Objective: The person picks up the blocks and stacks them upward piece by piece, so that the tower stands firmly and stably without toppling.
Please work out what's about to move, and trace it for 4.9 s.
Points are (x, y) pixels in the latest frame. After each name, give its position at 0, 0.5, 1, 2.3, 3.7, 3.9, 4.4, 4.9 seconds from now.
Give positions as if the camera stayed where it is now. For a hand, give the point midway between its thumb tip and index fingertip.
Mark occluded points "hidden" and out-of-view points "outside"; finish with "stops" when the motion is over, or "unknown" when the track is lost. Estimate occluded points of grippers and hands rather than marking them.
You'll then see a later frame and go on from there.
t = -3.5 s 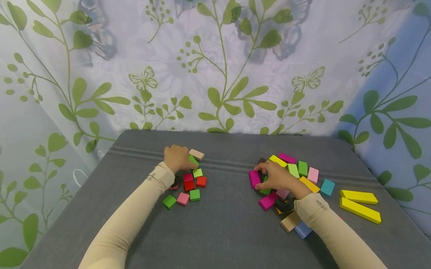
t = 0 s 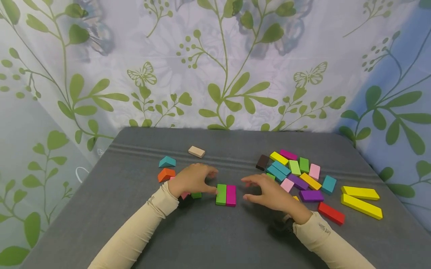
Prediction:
natural wood block: (197, 151) (197, 151) (200, 151) (211, 157) (242, 192) (242, 195) stops
magenta rectangular block: (270, 199) (270, 199) (270, 197) (269, 200) (262, 200) (259, 199) (253, 198) (250, 197)
left hand: (219, 184) (196, 153) (199, 154) (212, 158) (243, 194) (243, 197) stops
right hand: (246, 191) (275, 198) (275, 203) (276, 203) (267, 202) (264, 201) (259, 200) (256, 199)

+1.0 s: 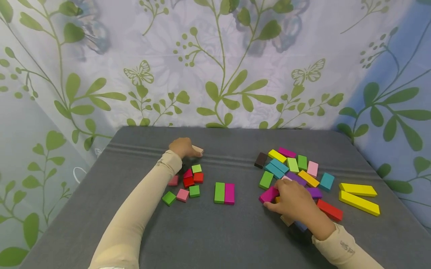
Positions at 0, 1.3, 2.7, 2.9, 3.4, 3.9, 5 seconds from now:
natural wood block: (198, 150) (209, 155) (240, 191) (240, 194) stops
magenta rectangular block: (268, 195) (267, 198) (260, 198) (257, 197) (251, 196) stops
left hand: (198, 153) (210, 157) (241, 192) (241, 195) (239, 196) (239, 196) (230, 184)
right hand: (273, 201) (274, 200) (265, 200) (263, 199) (257, 199) (254, 197) (269, 177)

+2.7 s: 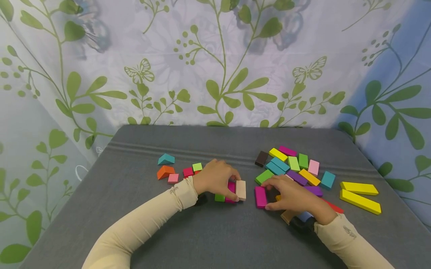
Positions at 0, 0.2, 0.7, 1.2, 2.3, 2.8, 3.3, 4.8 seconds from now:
magenta rectangular block: (261, 197) (258, 196) (252, 194) stops
green rectangular block: (264, 176) (264, 176) (264, 176) (264, 176) (263, 177) (249, 175) (236, 175) (226, 177)
left hand: (242, 191) (242, 194) (240, 195) (240, 194) (231, 182) (219, 184) (218, 192) (219, 186)
right hand: (266, 199) (263, 198) (258, 197) (255, 196) (270, 175) (257, 176) (246, 176) (259, 159)

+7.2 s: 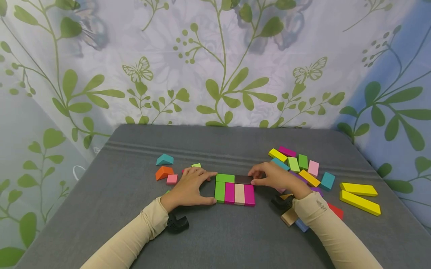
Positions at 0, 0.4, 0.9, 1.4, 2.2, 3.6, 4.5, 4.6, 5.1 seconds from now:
golden yellow block: (285, 197) (285, 197) (285, 197) (281, 196) (234, 214) (225, 206) stops
light pink rectangular block: (283, 185) (283, 185) (283, 185) (283, 185) (283, 185) (283, 185) (280, 194) (278, 197) (268, 210)
right hand: (253, 181) (260, 180) (296, 200) (291, 199) (244, 218) (275, 187) (289, 195) (287, 198) (278, 209)

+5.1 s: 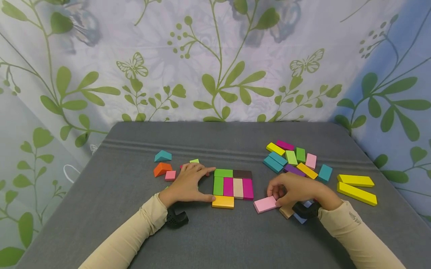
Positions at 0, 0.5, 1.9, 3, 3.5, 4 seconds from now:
light pink rectangular block: (265, 204) (250, 204) (245, 204) stops
natural wood block: (286, 211) (286, 211) (290, 209) (245, 185) (226, 186) (224, 186)
right hand: (276, 203) (262, 207) (296, 202) (249, 188) (229, 188) (237, 179)

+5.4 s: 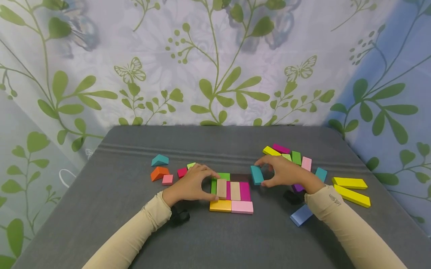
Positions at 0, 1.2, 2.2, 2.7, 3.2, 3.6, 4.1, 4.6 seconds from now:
teal rectangular block: (257, 175) (241, 189) stops
long yellow block: (352, 196) (352, 196) (352, 196) (352, 196) (351, 195) (345, 189) (313, 177) (280, 174)
right hand: (262, 176) (245, 192) (338, 181) (366, 197) (367, 203) (361, 195) (330, 185) (295, 180)

